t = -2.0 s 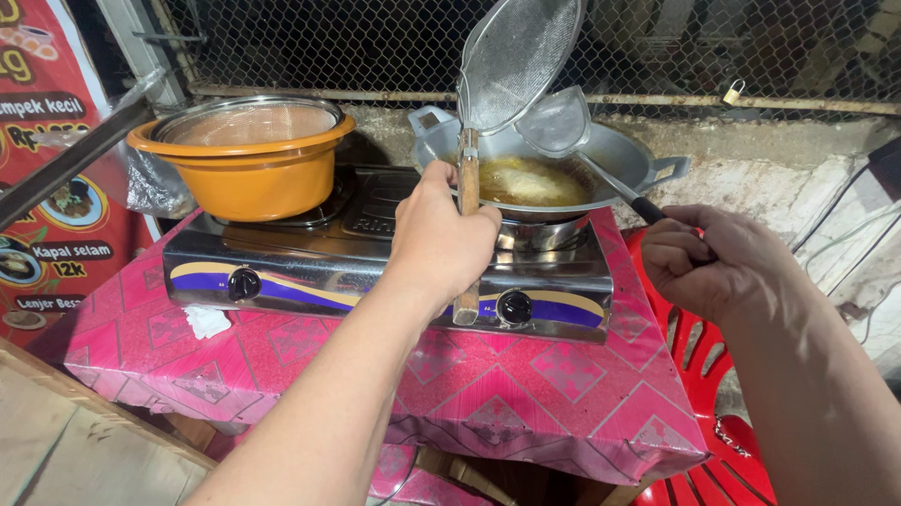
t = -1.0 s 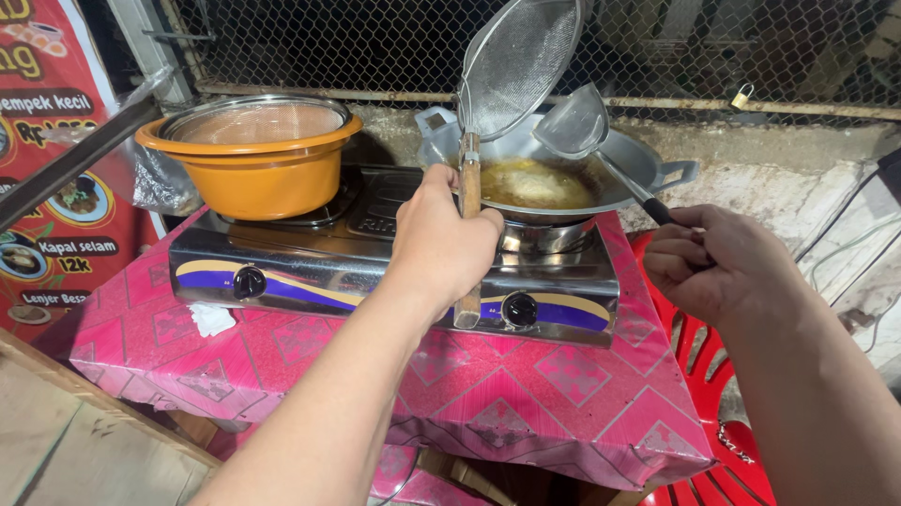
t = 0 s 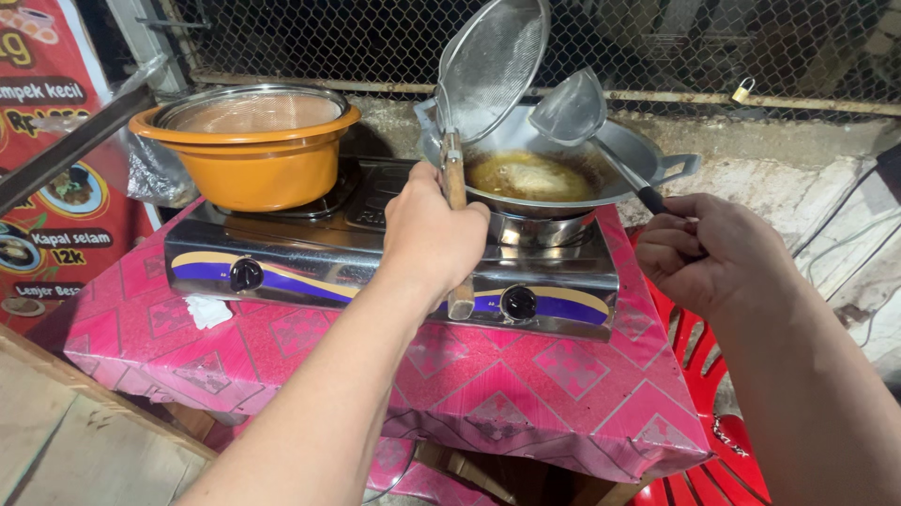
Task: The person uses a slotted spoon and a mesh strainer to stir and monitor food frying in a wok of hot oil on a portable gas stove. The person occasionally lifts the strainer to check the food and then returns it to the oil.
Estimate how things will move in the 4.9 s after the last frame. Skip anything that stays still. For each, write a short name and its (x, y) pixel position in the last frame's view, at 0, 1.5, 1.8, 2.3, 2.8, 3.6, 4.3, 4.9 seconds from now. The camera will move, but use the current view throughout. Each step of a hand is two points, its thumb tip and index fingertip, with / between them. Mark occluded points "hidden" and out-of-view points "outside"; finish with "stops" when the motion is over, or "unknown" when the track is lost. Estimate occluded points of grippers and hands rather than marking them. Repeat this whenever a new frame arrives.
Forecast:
mesh strainer with wooden handle: (487, 79) (520, 79) (522, 77) (528, 79) (498, 76) (516, 79) (499, 71) (488, 76)
metal spatula with black handle: (577, 118) (584, 121) (589, 116) (593, 115) (591, 117) (584, 116) (575, 124) (556, 89)
left hand: (480, 208)/(446, 180) (496, 216)/(467, 191) (496, 214)/(467, 185) (499, 216)/(468, 183) (483, 206)/(454, 180) (492, 214)/(462, 187) (478, 206)/(452, 182) (477, 202)/(444, 177)
right hand: (667, 203)/(687, 216) (667, 205)/(693, 219) (672, 201)/(697, 215) (669, 201)/(693, 217) (669, 202)/(693, 216) (665, 197)/(685, 209) (653, 195)/(673, 203) (641, 150)/(663, 155)

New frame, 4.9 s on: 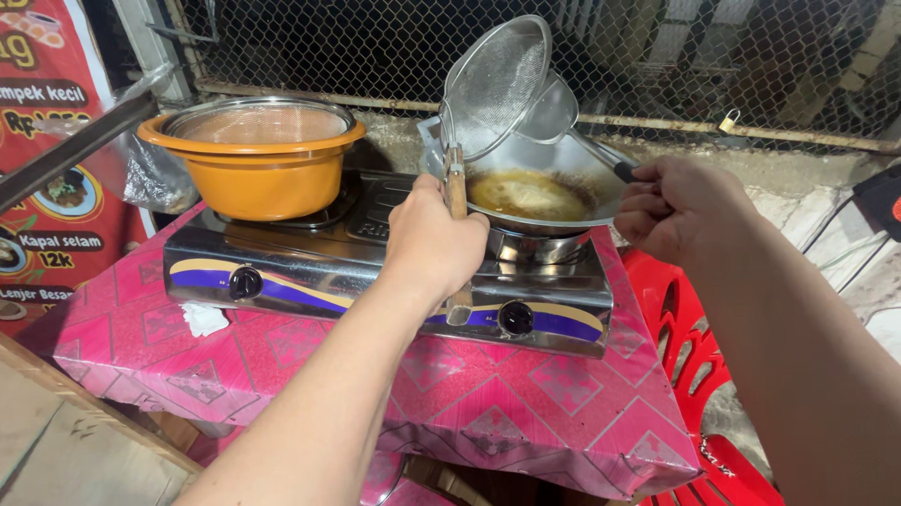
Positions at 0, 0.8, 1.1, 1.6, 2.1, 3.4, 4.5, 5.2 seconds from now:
mesh strainer with wooden handle: (491, 100) (486, 103) (502, 103) (531, 115) (560, 111) (523, 123) (514, 131) (506, 118)
metal spatula with black handle: (553, 114) (546, 119) (553, 125) (562, 142) (589, 142) (571, 159) (555, 157) (568, 148)
left hand: (478, 219)/(446, 194) (476, 216)/(446, 198) (489, 215)/(458, 195) (519, 235)/(481, 218) (542, 240)/(504, 219) (511, 248)/(472, 221) (499, 261)/(468, 243) (494, 240)/(462, 222)
right hand: (633, 174)/(655, 180) (623, 174)/(643, 180) (622, 179)/(641, 182) (627, 199)/(644, 202) (655, 206)/(676, 214) (637, 225)/(661, 232) (625, 223)/(650, 232) (641, 218)/(662, 225)

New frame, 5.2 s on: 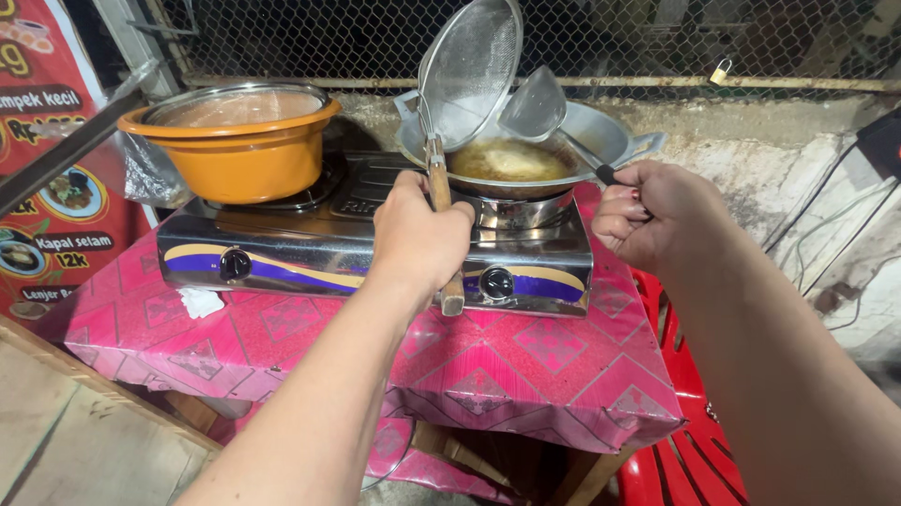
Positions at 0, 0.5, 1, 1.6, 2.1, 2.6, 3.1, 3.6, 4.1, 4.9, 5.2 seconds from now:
mesh strainer with wooden handle: (466, 86) (485, 84) (475, 84) (455, 87) (436, 86) (445, 87) (431, 86) (441, 92) (449, 97) (454, 74) (442, 56)
metal spatula with black handle: (541, 114) (558, 114) (569, 112) (554, 123) (536, 136) (556, 138) (509, 133) (565, 132) (554, 150) (519, 121) (495, 123)
pale fried fish cake (pempek): (512, 163) (512, 163) (512, 163) (512, 163) (509, 162) (506, 163) (500, 161) (500, 160) (508, 161) (484, 158) (475, 160)
left hand: (463, 208)/(434, 194) (477, 209)/(448, 192) (471, 202)/(441, 190) (453, 197)/(420, 183) (436, 195)/(407, 184) (448, 196)/(414, 182) (444, 189)/(417, 182) (449, 181)/(419, 175) (464, 160)/(455, 161) (465, 121)/(469, 131) (454, 104)/(464, 117)
right hand: (618, 179)/(638, 184) (629, 177)/(651, 183) (646, 177)/(662, 174) (630, 127)/(637, 131) (626, 132)/(641, 131) (663, 141)/(669, 151) (620, 143)/(623, 149) (658, 125)/(675, 124) (625, 143)/(641, 134) (611, 111)/(629, 108) (597, 119)/(618, 117)

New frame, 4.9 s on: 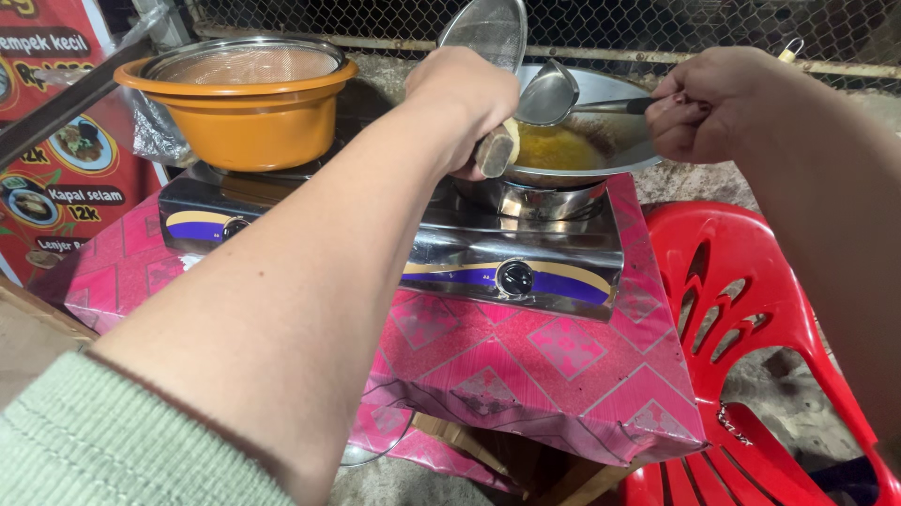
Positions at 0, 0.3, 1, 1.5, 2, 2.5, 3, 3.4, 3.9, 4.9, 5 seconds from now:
mesh strainer with wooden handle: (486, 39) (474, 17) (465, 40) (479, 48) (476, 47) (464, 46) (483, 47) (473, 42) (465, 50) (479, 49) (483, 50)
metal spatula with black handle: (553, 97) (526, 98) (524, 112) (574, 97) (572, 104) (563, 107) (572, 115) (570, 98) (574, 94) (603, 87) (604, 90)
pale fried fish cake (pempek): (512, 142) (504, 144) (515, 152) (529, 150) (532, 151) (541, 159) (553, 165) (540, 154) stops
left hand: (494, 97)/(498, 108) (484, 76)/(494, 92) (478, 110)/(479, 113) (476, 112)/(474, 119) (470, 112)/(467, 127) (462, 118)/(458, 122) (480, 116)/(479, 129) (477, 122)/(472, 133) (472, 132)/(460, 138) (485, 140)/(473, 149) (485, 143)/(471, 153)
right hand: (661, 92)/(683, 90) (644, 100)/(670, 100) (619, 116)/(615, 127) (653, 98)/(656, 117) (686, 106)/(681, 130) (643, 116)/(653, 140) (675, 124)/(673, 148) (668, 118)/(660, 135) (661, 133)/(675, 134) (712, 146)/(704, 160) (708, 152)/(703, 164)

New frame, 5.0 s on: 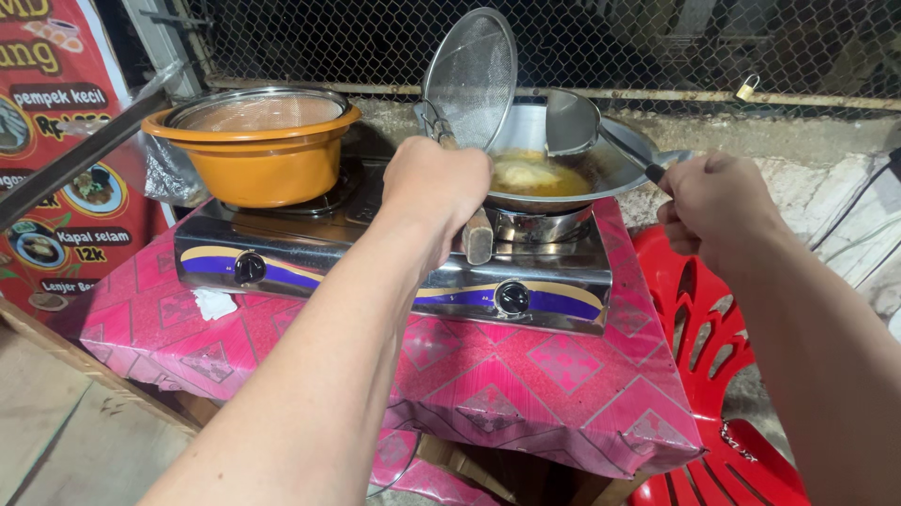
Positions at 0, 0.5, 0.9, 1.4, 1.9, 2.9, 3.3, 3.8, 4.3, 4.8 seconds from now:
mesh strainer with wooden handle: (469, 91) (479, 95) (478, 100) (459, 92) (478, 100) (495, 89) (481, 84) (501, 84) (522, 70) (531, 77)
metal spatula with black handle: (577, 124) (552, 133) (547, 134) (558, 112) (553, 113) (562, 142) (565, 132) (571, 135) (578, 135) (585, 133)
left hand: (473, 167)/(462, 178) (478, 177)/(468, 189) (475, 185)/(467, 192) (462, 171)/(455, 176) (482, 178)/(469, 179) (490, 181)/(478, 185) (481, 180)/(451, 171) (492, 198)/(460, 181) (500, 201)/(465, 179) (509, 215)/(471, 190)
right hand: (670, 173)/(668, 184) (645, 189)/(664, 195) (641, 191)/(668, 197) (648, 191)/(660, 201) (638, 199)/(649, 204) (649, 206)/(677, 211) (653, 195)/(688, 195) (653, 192)/(684, 190) (652, 203)/(679, 201) (641, 201)/(665, 199)

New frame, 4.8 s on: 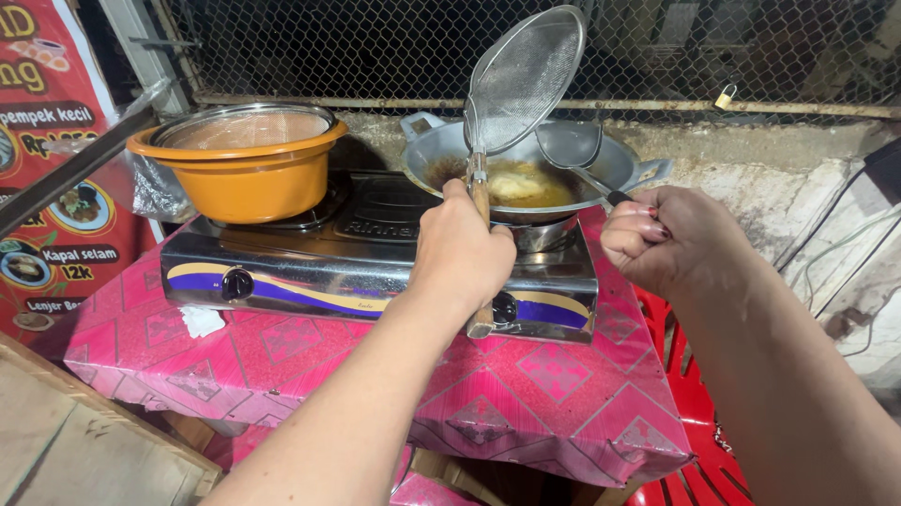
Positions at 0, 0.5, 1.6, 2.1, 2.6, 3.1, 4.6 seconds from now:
mesh strainer with wooden handle: (518, 93) (507, 104) (517, 101) (459, 92) (500, 98) (519, 100) (466, 90)
metal spatula with black handle: (572, 145) (565, 148) (569, 128) (561, 113) (574, 125) (581, 140) (549, 141)
left hand: (500, 228)/(461, 204) (493, 243)/(457, 213) (500, 236)/(462, 203) (464, 215)/(425, 193) (494, 230)/(459, 206) (505, 240)/(467, 209) (473, 225)/(440, 208)
right hand: (628, 210)/(652, 208) (626, 208)/(651, 204) (623, 198)/(632, 201) (629, 178)/(649, 186) (641, 182)/(662, 182) (626, 200)/(644, 196) (621, 205)/(638, 207)

